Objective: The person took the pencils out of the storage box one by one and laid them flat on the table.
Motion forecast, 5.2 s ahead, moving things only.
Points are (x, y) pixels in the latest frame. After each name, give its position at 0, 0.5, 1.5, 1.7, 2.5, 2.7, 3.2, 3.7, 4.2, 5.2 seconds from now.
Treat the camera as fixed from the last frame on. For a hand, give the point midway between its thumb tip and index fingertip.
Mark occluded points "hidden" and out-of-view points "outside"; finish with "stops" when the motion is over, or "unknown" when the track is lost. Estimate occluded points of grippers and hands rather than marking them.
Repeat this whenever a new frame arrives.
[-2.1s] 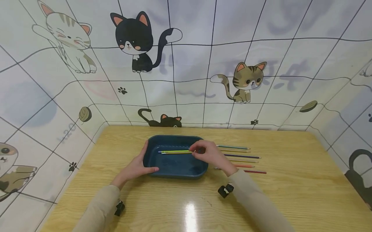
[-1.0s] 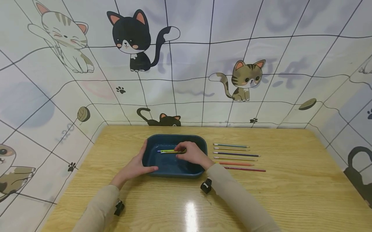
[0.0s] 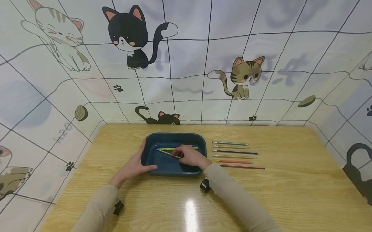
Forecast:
yellow pencil with white eraser: (176, 157) (176, 158) (176, 157) (176, 158) (173, 156) (173, 154) (175, 152) (182, 151) (198, 152) (225, 161)
right hand: (178, 159) (178, 157) (180, 157) (179, 156) (178, 156) (178, 155) (181, 152) (190, 152) (205, 152) (230, 162)

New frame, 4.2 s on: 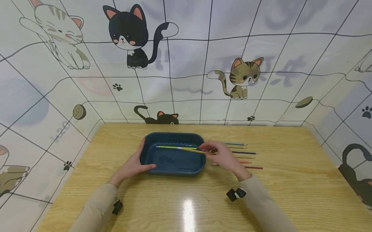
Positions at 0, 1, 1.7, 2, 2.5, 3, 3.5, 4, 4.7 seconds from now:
yellow pencil with white eraser: (197, 151) (223, 160) (233, 167) stops
right hand: (204, 151) (228, 161) (238, 169) (239, 170) (239, 171) (239, 171) (238, 170) (231, 167) (211, 158)

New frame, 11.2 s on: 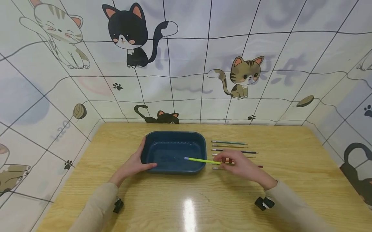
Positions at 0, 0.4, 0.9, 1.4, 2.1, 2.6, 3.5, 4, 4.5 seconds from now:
lime green pencil with purple eraser: (209, 162) (218, 166) (230, 171) (235, 173) stops
right hand: (219, 164) (230, 167) (241, 172) (246, 174) (247, 174) (247, 174) (246, 175) (247, 175) (254, 167)

